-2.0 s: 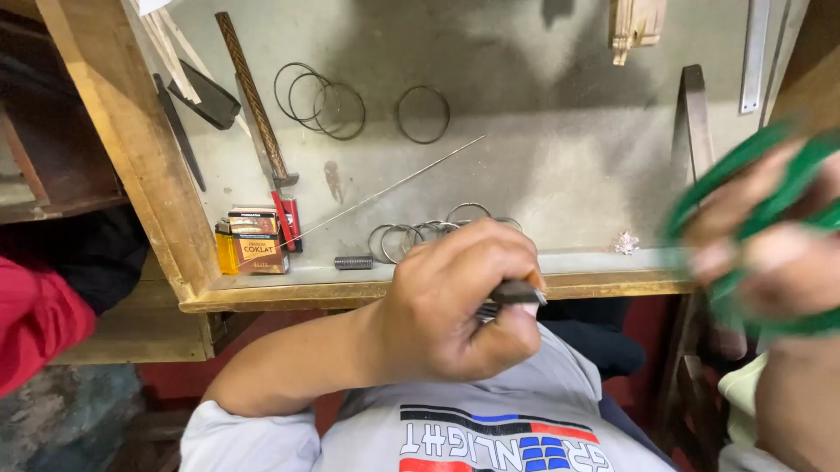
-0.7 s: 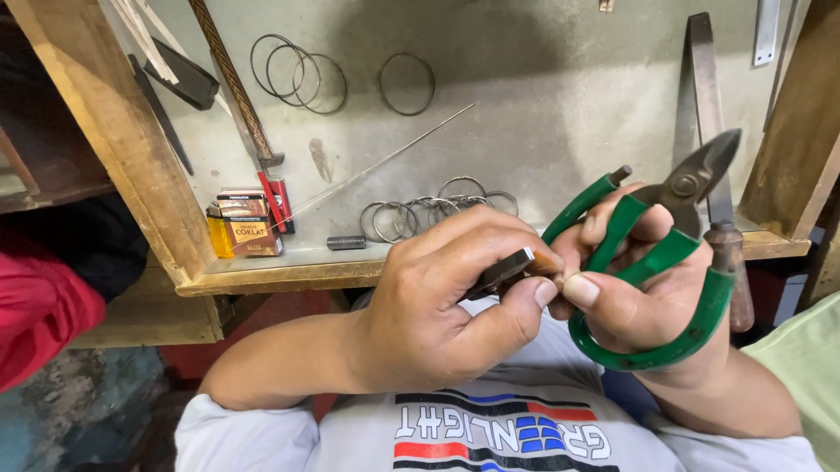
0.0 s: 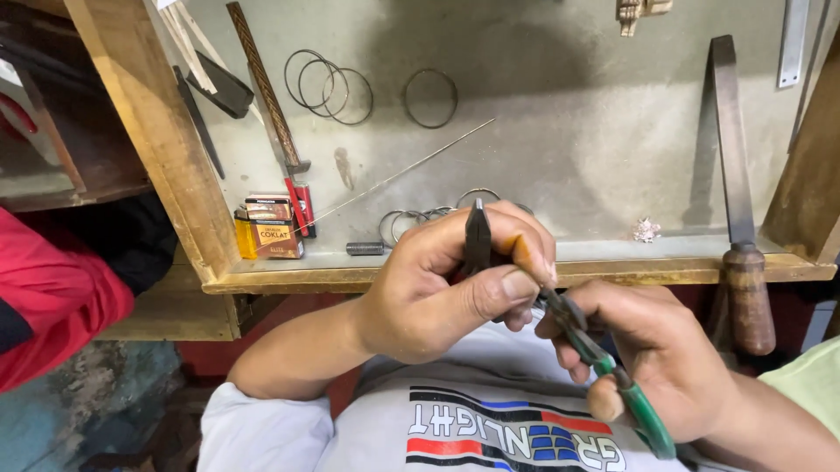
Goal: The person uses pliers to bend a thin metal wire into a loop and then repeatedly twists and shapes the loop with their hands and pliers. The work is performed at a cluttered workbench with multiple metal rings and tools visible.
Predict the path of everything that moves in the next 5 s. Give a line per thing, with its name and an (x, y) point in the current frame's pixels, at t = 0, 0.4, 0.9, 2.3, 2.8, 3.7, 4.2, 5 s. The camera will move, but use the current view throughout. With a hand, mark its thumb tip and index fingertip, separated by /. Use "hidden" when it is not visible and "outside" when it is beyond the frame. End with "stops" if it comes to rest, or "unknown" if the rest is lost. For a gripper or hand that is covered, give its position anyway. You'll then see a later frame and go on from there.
flat-nose pliers with red and black handles: (478, 249) (483, 262) (491, 280) (473, 272) (466, 274) stops
left hand: (525, 281)/(540, 276) (533, 290)/(549, 289) (530, 296)/(540, 278) (525, 286)/(529, 283) (522, 289)/(527, 278) (526, 295)/(531, 282) (525, 300)/(533, 287) (518, 294)/(528, 282)
right hand: (586, 383)/(554, 333) (578, 397)/(559, 347) (568, 397)/(572, 322) (566, 393)/(568, 318) (562, 389)/(573, 329) (572, 393)/(577, 323) (569, 392)/(581, 330) (568, 382)/(589, 334)

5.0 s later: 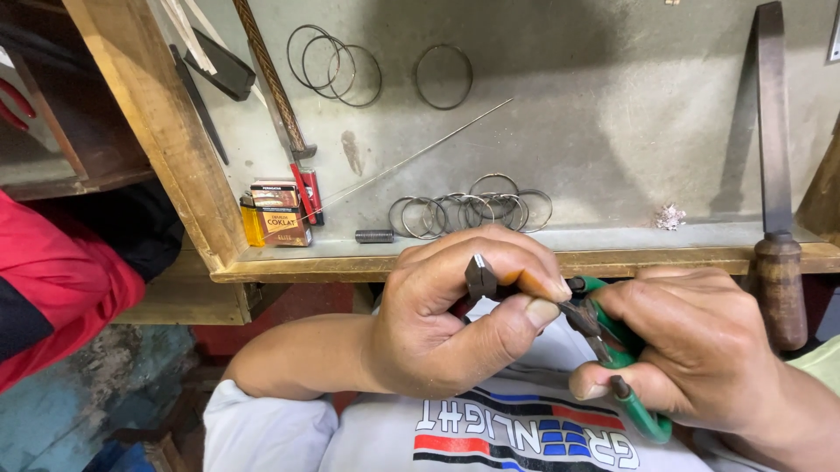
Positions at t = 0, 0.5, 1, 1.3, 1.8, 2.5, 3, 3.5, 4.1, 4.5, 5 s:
green-handled metal snips: (612, 354) (617, 360) (616, 360) (617, 357) (614, 348) (593, 301) (577, 285) (618, 283) (612, 322) (715, 384) outside
flat-nose pliers with red and black handles: (479, 281) (482, 286) (482, 286) (487, 284) (494, 275) (511, 239) (506, 232) (516, 205) (539, 222) (542, 234) (520, 224)
short piece of thin wire: (562, 305) (569, 310) (563, 307) hidden hidden hidden hidden hidden (587, 242) hidden hidden
left hand: (540, 301)/(551, 287) (544, 307)/(556, 295) (538, 305)/(550, 293) (543, 304)/(547, 289) (546, 294)/(551, 281) (561, 248)/(572, 241) (556, 224)/(561, 221) (572, 215)/(579, 214) (579, 241)/(596, 241) (568, 232)/(577, 249) (543, 207)/(546, 227)
right hand: (588, 386)/(609, 333) (591, 401)/(610, 335) (586, 392)/(611, 339) (586, 392)/(611, 340) (585, 379)/(623, 334) (556, 322)/(608, 290) (551, 292)/(586, 262) (579, 273)/(600, 251) (572, 322)/(594, 275) (649, 396)/(664, 332) outside

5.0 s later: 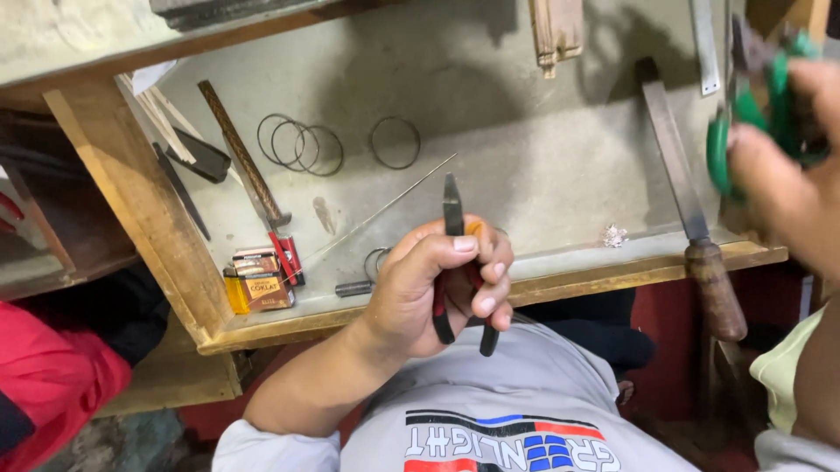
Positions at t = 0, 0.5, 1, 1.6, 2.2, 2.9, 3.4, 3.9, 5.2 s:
flat-nose pliers with red and black handles: (458, 262) (433, 246) (470, 262) (462, 272) (459, 279) (373, 222) (422, 208) (395, 222) (395, 222)
metal bangle ring: (394, 142) (394, 142) (394, 142) (394, 142) (394, 142) (394, 142) (394, 142) (391, 152) (489, 309)
short piece of thin wire: hidden hidden (540, 283) (539, 277) hidden hidden hidden (523, 252) (521, 400)
left hand: (476, 246)/(481, 262) (480, 235)/(489, 254) (521, 263)/(534, 271) (524, 279)/(535, 277) (517, 288)/(530, 273) (390, 230)/(378, 207) (429, 215)/(417, 204) (380, 132)/(380, 125) (489, 271)/(508, 253)

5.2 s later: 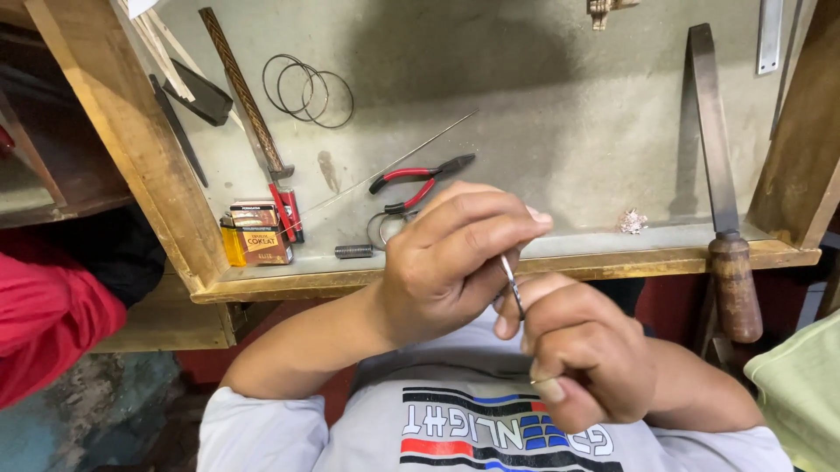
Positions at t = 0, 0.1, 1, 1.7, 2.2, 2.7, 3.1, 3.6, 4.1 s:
metal bangle ring: (512, 282) (520, 282) (513, 357) (521, 354) (525, 359) (530, 364) (527, 366) (536, 373) (554, 383)
short piece of thin wire: (535, 382) (534, 385) (575, 304) (577, 304) (572, 306) (568, 305) (571, 309) (567, 307) (561, 307)
left hand: (517, 241)/(541, 223) (520, 250)/(536, 235) (547, 315)/(529, 308) (554, 313)/(538, 305) (550, 310)/(533, 305) (547, 310)/(535, 308) (550, 314)/(531, 314) (541, 346)/(538, 322) (527, 344)/(529, 339)
right hand: (554, 377)/(544, 373) (555, 381)/(543, 373) (598, 313)/(603, 303) (604, 303)/(596, 300) (600, 303)/(591, 298) (590, 313)/(598, 299) (591, 319)/(597, 303) (592, 312)/(595, 302) (578, 327)/(586, 301)

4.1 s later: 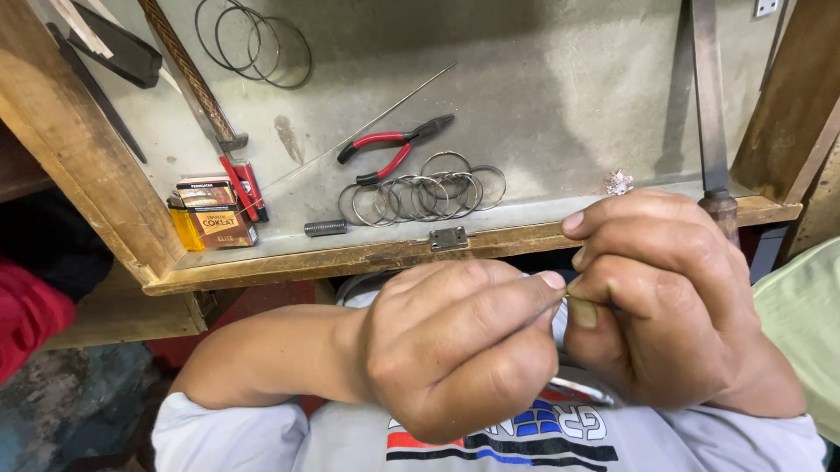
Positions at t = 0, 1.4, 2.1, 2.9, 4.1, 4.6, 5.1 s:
metal bangle ring: (567, 388) (567, 397) (567, 400) (563, 399) (446, 242) (459, 238) (455, 250)
short piece of thin wire: (567, 295) (576, 301) (573, 313) (580, 302) hidden hidden hidden
left hand: (536, 346)/(533, 332) (556, 332)/(533, 330) (538, 359)/(530, 351) (550, 340)/(534, 330) (482, 205)/(490, 189) (485, 205)/(495, 180) (490, 219)/(479, 208)
right hand: (586, 316)/(590, 283) (611, 313)/(611, 289) (607, 318)/(594, 296) (617, 314)/(607, 285) outside unknown

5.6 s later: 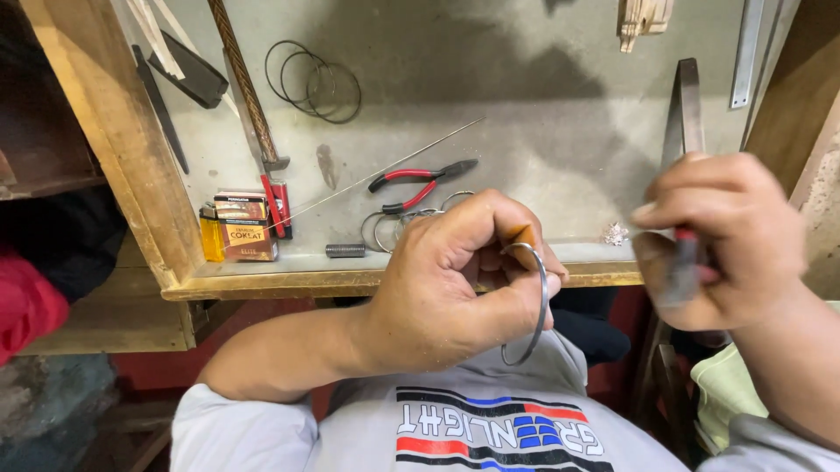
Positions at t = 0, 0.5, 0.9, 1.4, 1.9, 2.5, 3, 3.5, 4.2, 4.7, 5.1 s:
metal bangle ring: (522, 303) (523, 319) (526, 323) (528, 319) (528, 313) (523, 323) (517, 353) (520, 359) hidden hidden (556, 379)
round-nose pliers with red handles: (684, 262) (693, 279) (620, 288) (676, 281) (598, 323) (655, 277) (674, 297) (667, 311) (624, 330) (616, 315) (630, 349)
short piece of thin wire: hidden hidden hidden hidden hidden (584, 279) (578, 292) (576, 293) (570, 282) (566, 282) (577, 291)
left hand: (550, 283)/(535, 263) (547, 300)/(535, 283) (545, 306)/(529, 288) (548, 303)/(525, 289) (536, 289)/(521, 270) (556, 292)/(529, 281) (560, 307)/(524, 310) (560, 302)/(522, 309) (554, 307)/(534, 306) (534, 317)/(537, 297) (557, 317)/(534, 313)
right hand: (657, 220)/(641, 223) (646, 237)/(638, 242) (607, 273)/(591, 246) (627, 272)/(609, 239) (570, 280)/(563, 270) (598, 266)/(592, 274) (601, 287)/(594, 282) (597, 284)/(592, 283) (592, 248)/(584, 292) (584, 255)/(581, 288) (604, 292)/(593, 283)

